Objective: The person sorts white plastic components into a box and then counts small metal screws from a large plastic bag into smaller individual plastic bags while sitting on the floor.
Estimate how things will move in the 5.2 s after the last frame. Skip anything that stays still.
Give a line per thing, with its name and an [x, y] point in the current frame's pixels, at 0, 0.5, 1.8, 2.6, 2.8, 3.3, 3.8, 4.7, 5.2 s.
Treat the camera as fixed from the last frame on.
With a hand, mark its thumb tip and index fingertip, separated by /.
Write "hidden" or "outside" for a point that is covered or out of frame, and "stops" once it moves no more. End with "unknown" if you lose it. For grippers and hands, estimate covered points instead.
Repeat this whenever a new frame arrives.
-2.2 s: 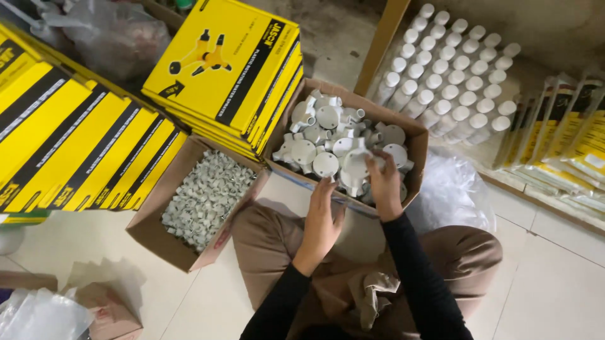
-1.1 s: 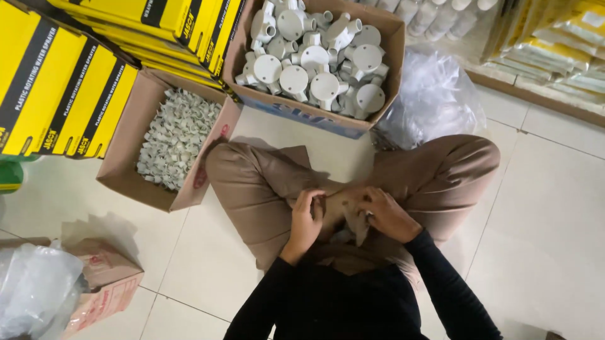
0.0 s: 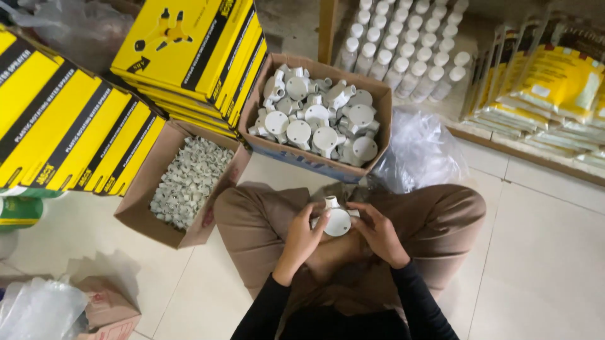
cardboard box of white junction boxes: [318, 117] [318, 117] [310, 131] stops
round white junction box: [337, 221] [374, 100] [362, 109] stops
large plastic bag of screws: [419, 151] [419, 151] [419, 151] [419, 151] [419, 151] [410, 142] [439, 135] [371, 244] [321, 246]
left hand: [329, 213]/[324, 204] [338, 132]/[333, 116] [295, 182]/[261, 181] [328, 214]/[335, 201] [372, 209]/[380, 199] [394, 190]/[371, 177] [417, 192]/[395, 168] [334, 228]/[348, 216] [324, 217]/[328, 216]
right hand: [349, 221]/[347, 205] [381, 105]/[390, 107] [386, 179]/[388, 174] [331, 219]/[333, 221] [409, 188]/[408, 175] [440, 136]/[438, 135] [498, 140]/[482, 146] [430, 258]/[419, 244] [337, 254]/[338, 258]

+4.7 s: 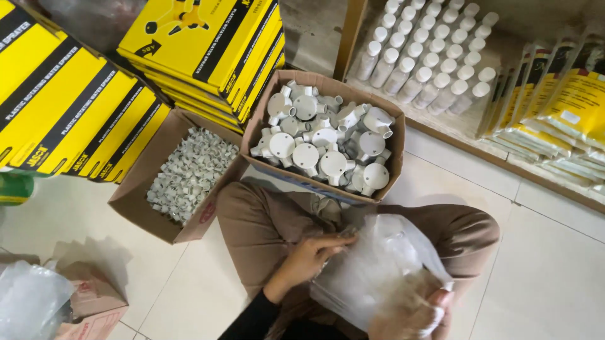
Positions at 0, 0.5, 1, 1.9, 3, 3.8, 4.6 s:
cardboard box of white junction boxes: [324, 138] [324, 138] [323, 139] [431, 173] [491, 194] stops
large plastic bag of screws: [380, 272] [323, 264] [340, 270] [335, 266] [329, 267] [326, 170] [330, 160]
left hand: [340, 248]/[356, 237] [329, 232]/[333, 230] [356, 240]/[355, 242] [357, 238]/[350, 246] [310, 260]/[317, 270] [285, 165]/[292, 176] [211, 216]/[212, 198]
right hand: [445, 298]/[432, 277] [340, 275]/[342, 280] [392, 157]/[403, 160] [514, 196]/[521, 204] [372, 256]/[374, 263] [362, 141]/[364, 136] [495, 220]/[482, 208]

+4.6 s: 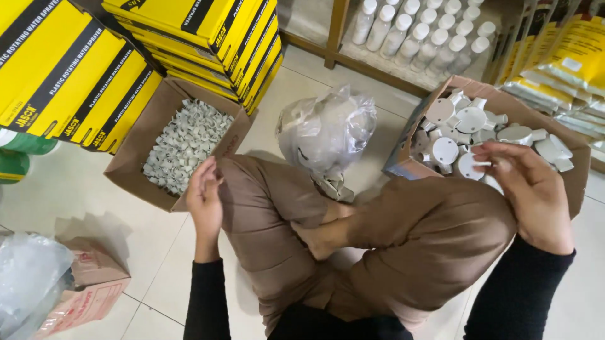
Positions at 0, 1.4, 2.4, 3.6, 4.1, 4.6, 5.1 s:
large plastic bag of screws: [327, 130] [327, 130] [327, 130] [326, 127] [329, 127] [320, 126] [322, 106]
stack of small clear plastic bags: hidden hidden hidden hidden hidden [326, 132] [340, 168]
left hand: [211, 177]/[211, 160] [343, 200]/[336, 192] [328, 199]/[335, 185] [300, 149]/[307, 114] [333, 166]/[326, 130] [321, 152]/[313, 126] [325, 218]/[343, 169]
right hand: [500, 160]/[486, 151] [381, 204]/[377, 191] [464, 230]/[468, 221] [367, 125]/[359, 110] [346, 125]/[347, 111] [348, 138]/[354, 133] [345, 175]/[348, 162]

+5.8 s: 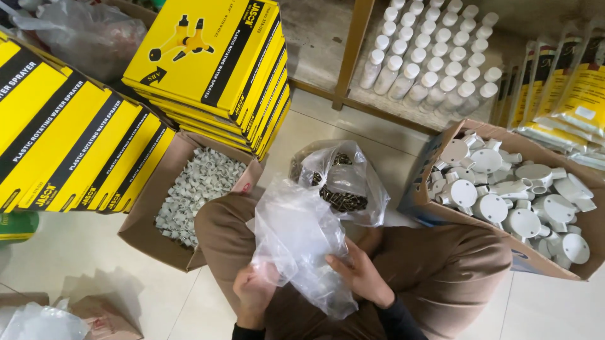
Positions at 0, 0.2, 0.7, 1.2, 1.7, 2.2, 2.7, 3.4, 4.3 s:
large plastic bag of screws: [340, 183] [340, 183] [340, 183] [332, 184] [328, 189] [324, 196] stops
stack of small clear plastic bags: [301, 244] [303, 245] [310, 242] [279, 230] [266, 217] [273, 225] [278, 212] [302, 220] [335, 220]
small clear plastic bag: hidden hidden hidden [337, 178] [337, 178] [326, 183] [368, 238] [373, 245] [372, 244]
left hand: [254, 271]/[255, 281] [234, 254]/[268, 241] [305, 260]/[302, 245] [277, 244]/[273, 226] [264, 239]/[263, 223] [264, 237]/[271, 226] [279, 229]/[274, 215] [299, 233]/[278, 249] [316, 220]/[319, 210]
right hand: [327, 255]/[322, 231] [328, 253]/[324, 233] [346, 252]/[349, 234] [355, 195]/[361, 190] [341, 197]/[357, 191] [329, 191]/[336, 193] [371, 212]/[364, 208] [370, 223]/[366, 213] [364, 209]/[362, 206]

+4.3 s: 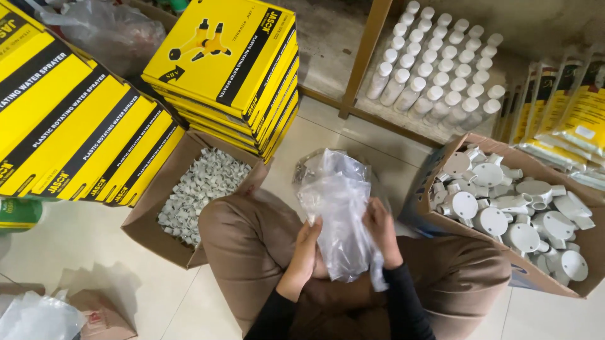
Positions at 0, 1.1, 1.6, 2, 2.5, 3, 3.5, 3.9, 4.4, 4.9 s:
stack of small clear plastic bags: [338, 222] [404, 262] [332, 230] [279, 220] [288, 216] [387, 168] [398, 172] [402, 168] stops
small clear plastic bag: hidden [355, 179] hidden hidden hidden hidden hidden [395, 194] [357, 260] [355, 252]
left hand: [320, 221]/[323, 212] [348, 196]/[353, 194] [315, 237]/[309, 210] [264, 212]/[239, 184] [276, 212]/[254, 181] [381, 178]/[360, 142] [391, 182]/[379, 155] [374, 201]/[370, 185] [339, 249]/[348, 239] [341, 248]/[333, 261]
right hand: [367, 214]/[365, 210] [416, 255]/[410, 251] [340, 224]/[353, 203] [280, 205]/[287, 220] [285, 217]/[294, 213] [403, 171]/[438, 150] [390, 216]/[393, 199] [402, 210]/[399, 207] [389, 268]/[373, 264] [343, 274]/[359, 258]

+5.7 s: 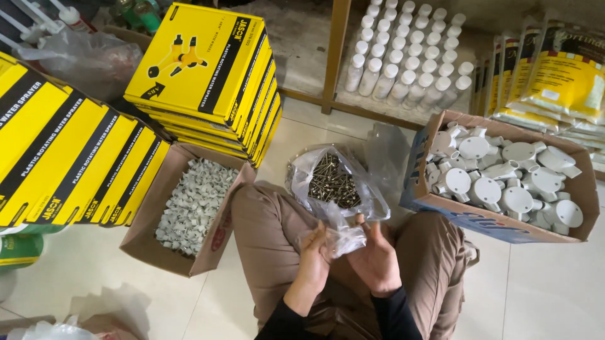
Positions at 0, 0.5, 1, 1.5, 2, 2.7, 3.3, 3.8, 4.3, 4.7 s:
small clear plastic bag: [344, 238] [347, 226] [345, 223] [342, 218] [331, 239] [342, 230] [324, 231] [314, 216] [311, 213] [302, 225]
left hand: [325, 228]/[327, 233] [349, 237]/[327, 200] [341, 236]/[319, 208] [322, 239]/[321, 212] [327, 244]/[305, 221] [338, 246]/[335, 213] [312, 241]/[309, 209] [272, 227]/[288, 204] [288, 211]/[292, 205] [287, 214]/[291, 206]
right hand: [376, 223]/[360, 218] [370, 226]/[356, 214] [356, 233]/[356, 230] [361, 234]/[361, 222] [343, 240]/[347, 237] [367, 247]/[353, 214] [333, 239]/[328, 223] [325, 223]/[319, 205] [328, 195]/[323, 189] [327, 193]/[326, 187]

